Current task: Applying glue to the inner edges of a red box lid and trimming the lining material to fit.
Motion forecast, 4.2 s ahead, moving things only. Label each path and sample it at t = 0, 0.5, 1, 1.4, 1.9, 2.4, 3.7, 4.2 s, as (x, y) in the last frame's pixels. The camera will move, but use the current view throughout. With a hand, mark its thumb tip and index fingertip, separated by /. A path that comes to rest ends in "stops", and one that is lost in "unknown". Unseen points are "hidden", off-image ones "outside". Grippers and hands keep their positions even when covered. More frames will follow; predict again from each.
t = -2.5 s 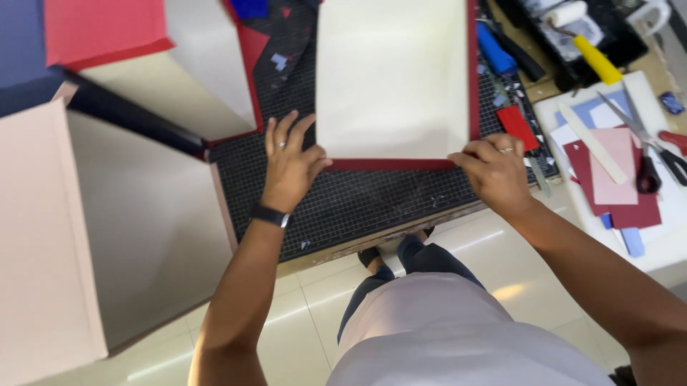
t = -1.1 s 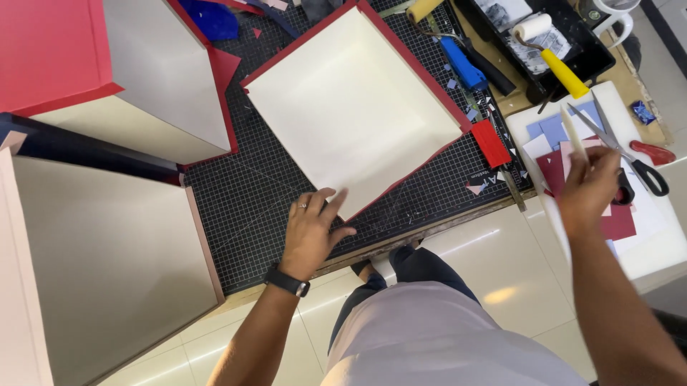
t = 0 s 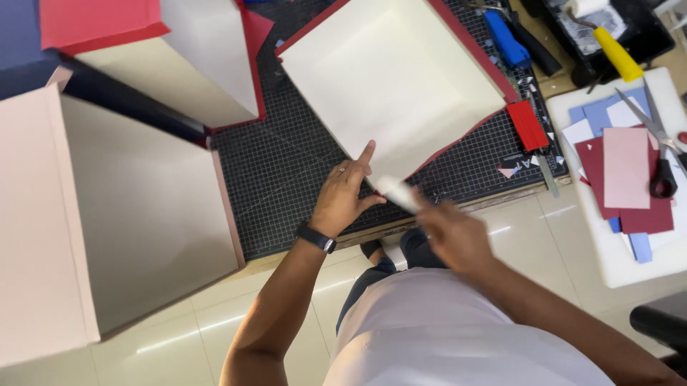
red box lid with cream lining: (392, 86) (394, 74) (393, 87) (417, 48) (477, 72) (469, 80) (462, 83) (461, 82)
white bone folder: (410, 202) (503, 126) (530, 155) (499, 160) (474, 166) (443, 186) (448, 173) (424, 196)
left hand: (381, 204)/(370, 147) (377, 142)/(352, 87) (318, 36)/(315, 29) outside (474, 113)/(495, 42) (444, 100)/(454, 29) stops
right hand: (431, 216)/(427, 214) (505, 149)/(513, 121) (518, 186)/(534, 156) (494, 185)/(501, 157) (469, 183)/(471, 160) (448, 198)/(445, 175) (447, 196)/(445, 183) (434, 201)/(428, 189)

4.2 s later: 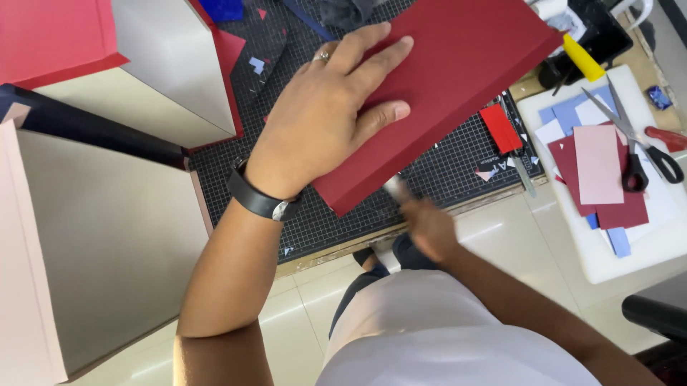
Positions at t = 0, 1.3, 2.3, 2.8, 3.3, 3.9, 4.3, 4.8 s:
red box lid with cream lining: (419, 86) (413, 84) (403, 93) (403, 98) (399, 83) (395, 82) (409, 78) (417, 85)
white bone folder: (403, 197) (423, 166) (429, 163) (434, 149) (441, 141) (444, 137) (397, 189) (423, 170)
left hand: (404, 102)/(405, 34) (400, 95)/(401, 41) (399, 86)/(402, 42) (484, 238)/(502, 218) (433, 195)/(405, 154) (419, 196)/(376, 168) (356, 190)/(375, 186) unknown
right hand: (415, 201)/(408, 189) (422, 185)/(421, 166) (419, 187)/(418, 167) (432, 178)/(434, 154) (445, 152)/(443, 131) (452, 150)/(445, 129) (417, 196)/(407, 170) (430, 184)/(427, 159)

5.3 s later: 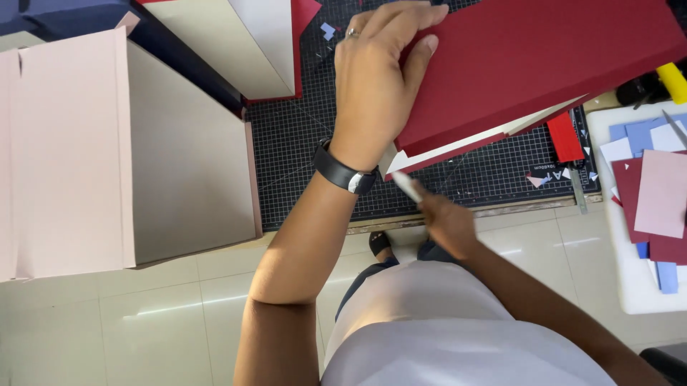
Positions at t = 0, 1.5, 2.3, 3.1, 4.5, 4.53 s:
red box lid with cream lining: (515, 75) (496, 88) (501, 85) (497, 84) (507, 82) (509, 81)
white bone folder: (411, 191) (420, 183) (396, 196) (455, 170) (400, 194) (406, 190)
left hand: (426, 40)/(443, 18) (440, 52)/(459, 42) (439, 41)/(468, 37) (441, 44)/(468, 41) (447, 43)/(478, 37) (446, 44)/(477, 38)
right hand: (428, 206)/(424, 188) (421, 200)/(420, 175) (405, 206)/(398, 182) (457, 187)/(456, 180) (420, 206)/(416, 186) (428, 205)/(422, 190)

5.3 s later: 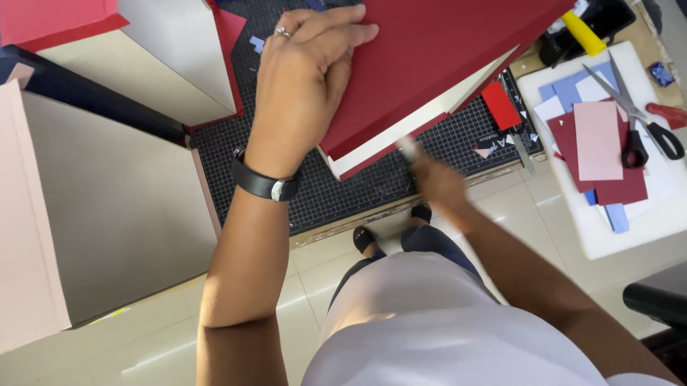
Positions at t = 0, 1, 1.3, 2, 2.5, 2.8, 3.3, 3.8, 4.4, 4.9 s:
red box lid with cream lining: (424, 66) (431, 80) (431, 80) (425, 68) (431, 74) (427, 71) (429, 77) (429, 70) (374, 62) (367, 55)
white bone folder: (412, 154) (368, 185) (378, 180) (432, 138) (387, 178) (454, 127) (397, 173) (425, 179) (420, 178) (463, 120)
left hand: (347, 52)/(376, 35) (351, 56)/(384, 38) (351, 57)/(386, 36) (357, 54)/(387, 33) (357, 54)/(387, 32) (357, 54)/(385, 36) (359, 51)/(390, 31) (417, 101)/(442, 39) (288, 21)/outside (301, 26)/outside
right hand: (414, 175)/(416, 172) (382, 196)/(382, 182) (395, 190)/(395, 188) (429, 155)/(435, 148) (397, 186)/(398, 178) (453, 144)/(459, 125) (407, 181)/(406, 162) (426, 187)/(421, 165) (429, 167)/(401, 165) (450, 123)/(444, 97)

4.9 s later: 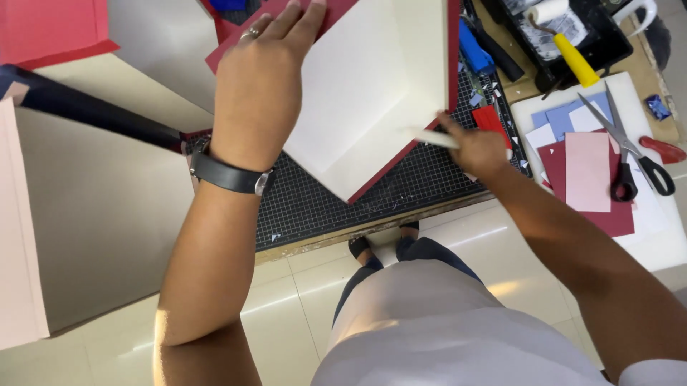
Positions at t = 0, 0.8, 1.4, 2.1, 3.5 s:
red box lid with cream lining: (354, 80) (339, 86) (339, 124) (337, 122) (363, 157)
white bone folder: (453, 143) (418, 187) (453, 135) (442, 152) (496, 103)
left hand: (280, 61)/(317, 2) (244, 59)/(277, 3) (357, 166)/(368, 143) (351, 156)/(370, 152) (425, 159)/(430, 121)
right hand: (440, 145)/(435, 118) (416, 204)/(412, 172) (459, 140)/(446, 124) (450, 171)/(439, 163) (505, 116)/(494, 109)

